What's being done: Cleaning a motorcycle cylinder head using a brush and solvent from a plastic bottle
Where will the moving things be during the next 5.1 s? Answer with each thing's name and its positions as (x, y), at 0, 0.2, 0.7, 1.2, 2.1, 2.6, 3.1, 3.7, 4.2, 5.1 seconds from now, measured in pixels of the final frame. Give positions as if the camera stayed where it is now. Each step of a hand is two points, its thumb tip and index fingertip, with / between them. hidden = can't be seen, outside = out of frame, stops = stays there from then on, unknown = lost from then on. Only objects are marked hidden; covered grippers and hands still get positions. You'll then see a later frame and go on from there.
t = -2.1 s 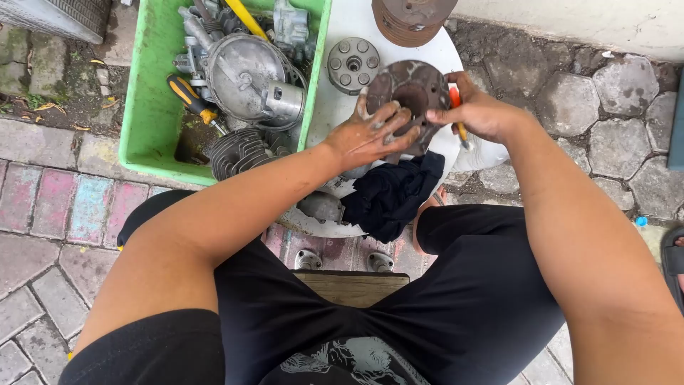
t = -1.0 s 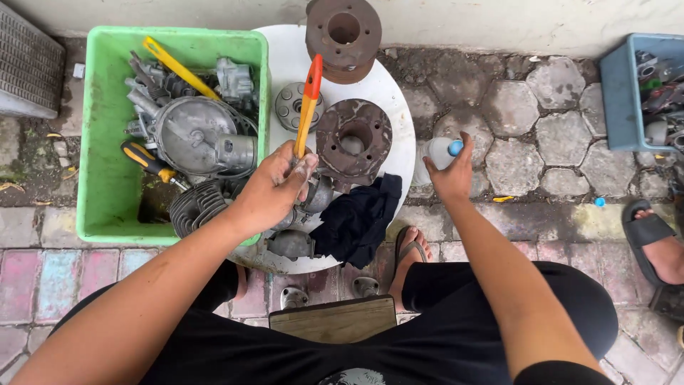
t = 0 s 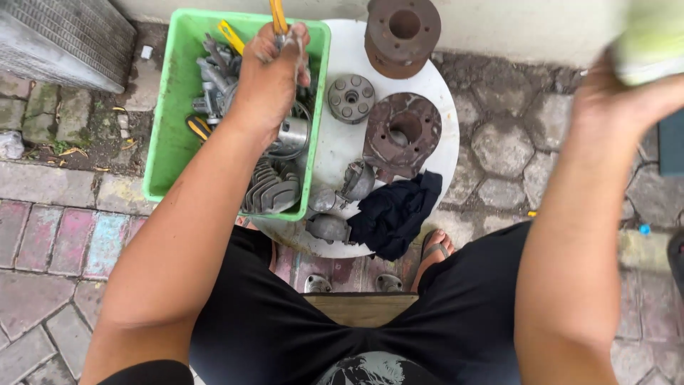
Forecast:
brush with yellow and orange handle: (279, 19) (277, 22) (344, 26) (343, 44) (373, 100) stops
plastic bottle with blue cap: (544, 64) (509, 41) (455, 75) (403, 130) (547, 75) (552, 56) (549, 58) (553, 73) (544, 89) (522, 89)
left hand: (303, 23)/(303, 44) (298, 31)/(302, 42) (378, 71)/(353, 80) (394, 108)/(356, 106) (350, 137)/(329, 139) stops

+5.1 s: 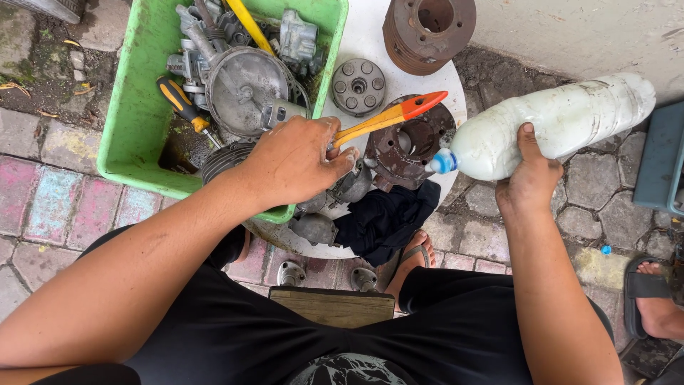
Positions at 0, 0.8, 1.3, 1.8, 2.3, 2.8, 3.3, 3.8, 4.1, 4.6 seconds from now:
brush with yellow and orange handle: (383, 120) (377, 119) (363, 113) (358, 109) (363, 111) (375, 116) (383, 121) (372, 113) (367, 105) (356, 107)
plastic bottle with blue cap: (547, 124) (525, 95) (525, 75) (533, 72) (545, 87) (541, 115) (545, 134) (557, 106) (554, 82) (530, 39)
left hand: (351, 156)/(325, 158) (343, 154)/(325, 158) (329, 148)/(310, 154) (324, 149)/(302, 154) (328, 152)/(306, 153) (341, 152)/(320, 159) (350, 160)/(330, 161) (340, 151)/(322, 155) (336, 146)/(310, 150) (326, 146)/(302, 151)
right hand: (524, 125)/(537, 126) (489, 92)/(512, 114) (492, 68)/(511, 99) (508, 67)/(530, 92) (523, 82)/(536, 103) (523, 105)/(537, 135) (525, 124)/(537, 154) (533, 91)/(545, 122) (524, 76)/(542, 85) (491, 45)/(513, 54)

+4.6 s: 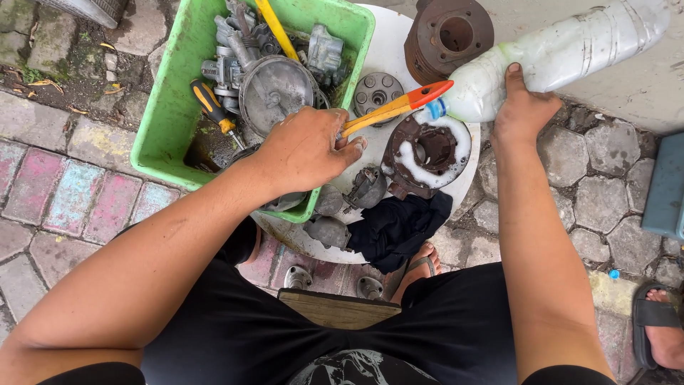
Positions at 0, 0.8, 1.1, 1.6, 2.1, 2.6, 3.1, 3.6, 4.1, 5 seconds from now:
brush with yellow and orange handle: (389, 110) (398, 116) (396, 126) (409, 137) (488, 164) (528, 143) (495, 153) (494, 157) (477, 123) (453, 148)
plastic bottle with blue cap: (550, 59) (556, 126) (490, 194) (481, 197) (486, 208) stops
left hand: (358, 146)/(335, 150) (367, 151)/(343, 150) (370, 163)/(345, 163) (379, 160)/(371, 131) (434, 198)/(447, 182) (393, 187)/(405, 152) (391, 184)/(416, 153) (389, 180)/(408, 158) (392, 180)/(413, 155) (371, 158)/(370, 138)
right hand: (513, 62)/(533, 72) (546, 118)/(547, 122) (507, 187)/(501, 194) (498, 189)/(488, 199) (551, 186)/(528, 142) (503, 143)/(509, 147) (482, 144)/(487, 150) (480, 144)/(485, 160) (464, 109)/(459, 135) (442, 133)/(436, 155)

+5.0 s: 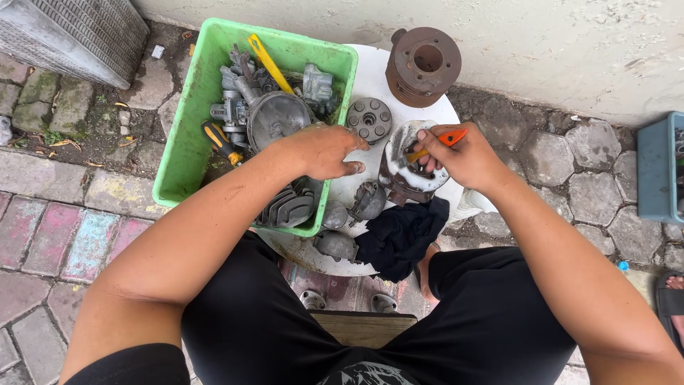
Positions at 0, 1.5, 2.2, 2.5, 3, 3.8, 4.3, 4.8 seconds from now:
brush with yellow and orange handle: (433, 147) (438, 155) (439, 151) (464, 126) (450, 120) (413, 155) (423, 151) (432, 161)
right hand: (421, 135)/(420, 155) (430, 152)/(444, 171) (428, 147)/(431, 152) (453, 114)/(447, 126) (441, 109)/(440, 128) (394, 146)/(402, 161) (404, 145)/(409, 166) (419, 154)/(429, 174)

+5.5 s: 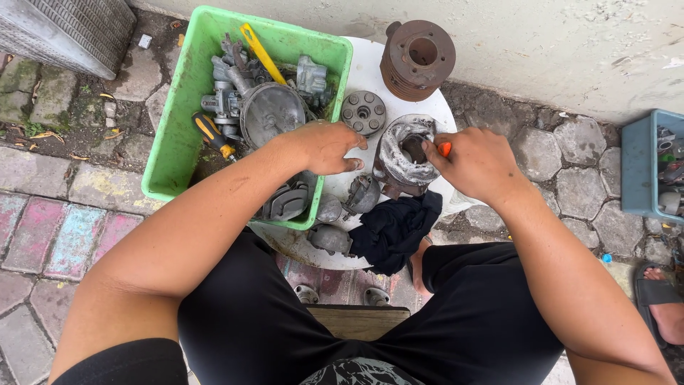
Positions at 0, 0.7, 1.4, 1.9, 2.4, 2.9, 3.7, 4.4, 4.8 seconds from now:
brush with yellow and orange handle: (438, 149) (433, 131) (458, 132) (447, 153) (445, 153) (439, 139) (446, 137) (447, 144) (448, 128)
right hand: (428, 146)/(442, 168) (420, 128)/(426, 139) (445, 123)/(454, 144) (435, 142)/(445, 160) (436, 143)/(435, 160) (424, 133)/(428, 152) (434, 129)/(445, 146) (435, 130)/(442, 152) (432, 119)/(434, 128)

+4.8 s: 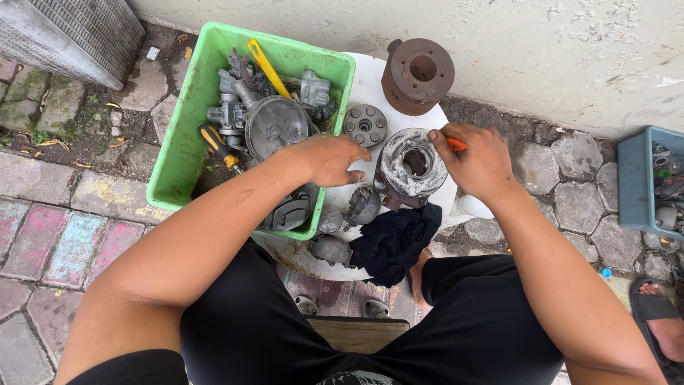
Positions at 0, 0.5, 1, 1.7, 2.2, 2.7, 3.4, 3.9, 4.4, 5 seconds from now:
brush with yellow and orange handle: (448, 142) (435, 136) (417, 151) (420, 164) (430, 166) (445, 158) (459, 153) (448, 150) (438, 155) (432, 161)
right hand: (432, 133)/(434, 142) (419, 128)/(420, 145) (402, 141)/(405, 158) (402, 153)/(417, 177) (416, 156)/(439, 180) (431, 144)/(443, 164) (447, 143)/(450, 162) (436, 149)/(451, 171) (419, 147)/(428, 165) (415, 149)/(416, 170)

